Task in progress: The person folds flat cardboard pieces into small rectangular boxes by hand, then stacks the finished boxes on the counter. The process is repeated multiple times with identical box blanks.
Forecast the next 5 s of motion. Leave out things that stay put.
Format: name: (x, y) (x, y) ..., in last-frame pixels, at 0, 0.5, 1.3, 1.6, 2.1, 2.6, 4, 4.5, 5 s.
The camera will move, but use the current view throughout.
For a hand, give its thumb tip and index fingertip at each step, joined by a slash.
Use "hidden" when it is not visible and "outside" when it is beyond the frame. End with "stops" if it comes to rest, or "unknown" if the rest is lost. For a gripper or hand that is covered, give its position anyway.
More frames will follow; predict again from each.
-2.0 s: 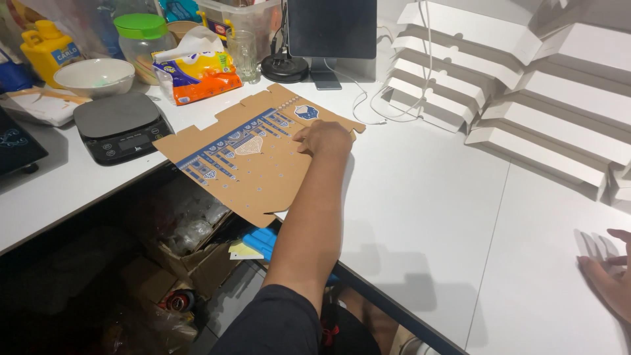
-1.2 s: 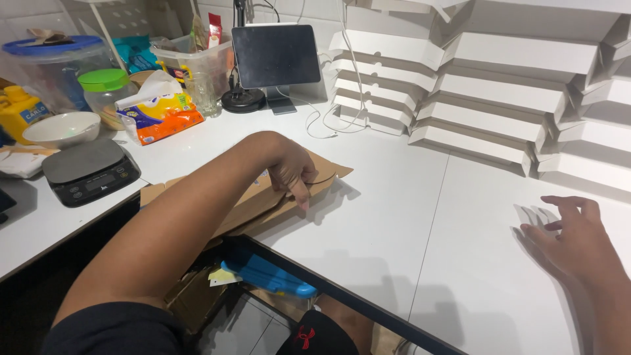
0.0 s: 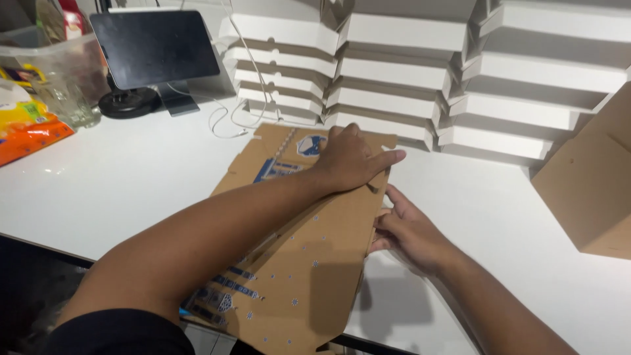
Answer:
brown cardboard gift box with blue mosque print: (291, 235) (385, 214) (371, 212) (379, 214) (361, 143) (387, 144) (391, 191) (387, 196) (358, 171)
left hand: (403, 158)/(364, 173) (396, 99)/(356, 76) (324, 151)/(326, 156) (322, 143)/(327, 146) (275, 113)/(291, 116) (333, 153)/(337, 160) (271, 180)/(305, 160) (307, 159)/(298, 132) (284, 143)/(279, 126)
right hand: (370, 219)/(366, 185) (441, 194)/(450, 189) (480, 175)/(487, 186) (471, 195)/(470, 201) (549, 166)/(456, 131) (473, 172)/(445, 153) (462, 169)/(442, 187) (472, 167)/(445, 179) (461, 198)/(420, 190)

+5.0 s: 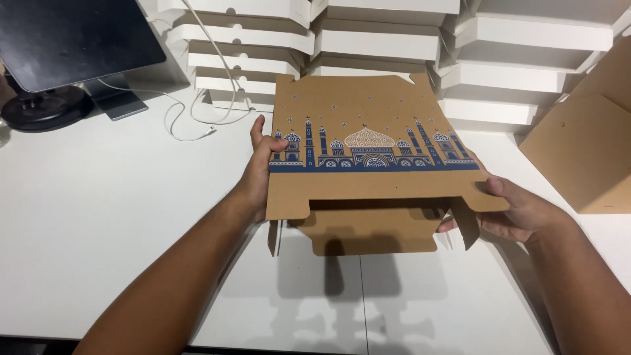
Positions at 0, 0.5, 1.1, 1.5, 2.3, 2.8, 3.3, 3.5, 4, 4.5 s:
brown cardboard gift box with blue mosque print: (370, 163) (373, 161) (399, 151) (451, 154) (396, 198) (373, 139) (371, 120) (374, 120) (365, 122) (355, 139)
left hand: (281, 141)/(265, 119) (288, 136)/(298, 126) (294, 153)/(320, 154) (325, 166)/(353, 176) (349, 242)/(317, 133) (294, 200)/(258, 75) (238, 139)/(246, 42) (254, 109)/(240, 47) (265, 118)/(258, 101) (293, 125)/(261, 94)
right hand: (495, 181)/(434, 174) (490, 167)/(427, 168) (527, 167)/(466, 137) (502, 193)/(492, 176) (455, 193)/(403, 146) (554, 154)/(501, 83) (531, 163)/(473, 93) (485, 138)/(458, 117) (458, 139)/(475, 95) (407, 154)/(436, 116)

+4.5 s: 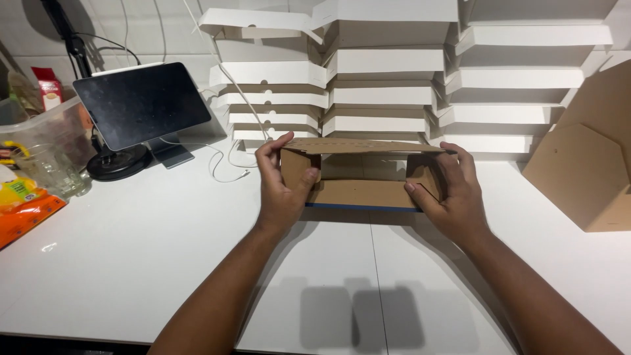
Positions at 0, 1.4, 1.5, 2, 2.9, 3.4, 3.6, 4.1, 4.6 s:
brown cardboard gift box with blue mosque print: (362, 176) (355, 175) (357, 173) (359, 173) (363, 178) (362, 181) (365, 186) (377, 172) (362, 200)
left hand: (312, 167)/(287, 146) (297, 192)/(296, 163) (300, 194)/(300, 160) (320, 200)/(299, 161) (329, 209)/(310, 164) (312, 167)/(295, 150) (303, 164)/(297, 182) (333, 214)/(297, 155) (261, 172)/(311, 174)
right hand: (407, 186)/(428, 154) (392, 214)/(398, 171) (388, 219)/(398, 171) (384, 207)/(401, 168) (388, 213)/(407, 181) (396, 207)/(420, 174) (446, 160)/(441, 177) (433, 201)/(440, 162) (438, 170)/(470, 139)

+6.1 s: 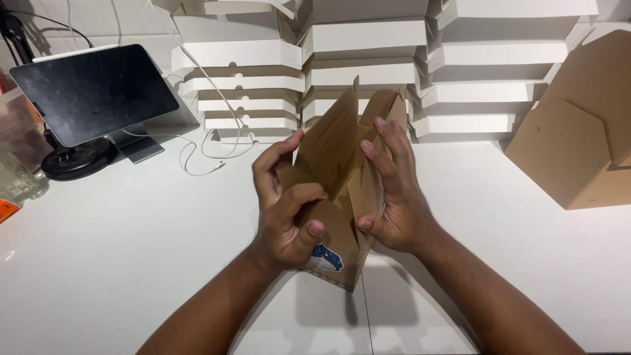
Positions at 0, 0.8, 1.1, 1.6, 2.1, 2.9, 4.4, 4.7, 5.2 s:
brown cardboard gift box with blue mosque print: (343, 192) (356, 194) (378, 190) (365, 188) (362, 187) (366, 186) (368, 190) (367, 192) (373, 200)
left hand: (319, 233)/(327, 198) (308, 192)/(285, 139) (319, 220)/(274, 163) (373, 255)/(336, 176) (355, 251)/(335, 172) (355, 251)/(337, 176) (300, 187)/(283, 141) (293, 186)/(284, 142) (291, 180)/(283, 160)
right hand: (357, 229)/(362, 142) (353, 252)/(327, 189) (356, 248)/(353, 172) (377, 242)/(386, 179) (378, 230)/(379, 165) (379, 232)/(385, 165) (481, 139)/(434, 114) (484, 139)/(437, 123) (507, 133)/(458, 151)

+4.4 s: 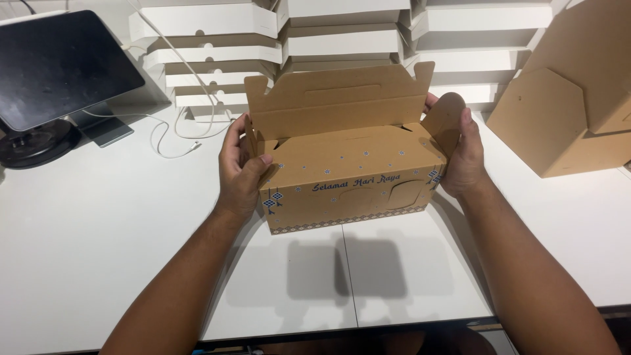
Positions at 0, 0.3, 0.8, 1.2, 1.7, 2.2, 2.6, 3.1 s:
brown cardboard gift box with blue mosque print: (347, 163) (346, 165) (353, 173) (347, 179) (350, 176) (351, 174) (342, 167) (329, 170)
left hand: (276, 162)/(257, 114) (269, 162)/(258, 115) (266, 156)/(257, 135) (273, 156)/(263, 139) (281, 177)/(260, 128) (305, 169)/(287, 143) (302, 200)/(282, 144) (274, 191)/(257, 139)
right hand: (461, 105)/(415, 81) (464, 105)/(417, 91) (487, 98)/(438, 119) (382, 158)/(391, 113) (342, 211)/(329, 142) (363, 185)/(391, 128) (372, 182)/(395, 135) (350, 201)/(333, 151)

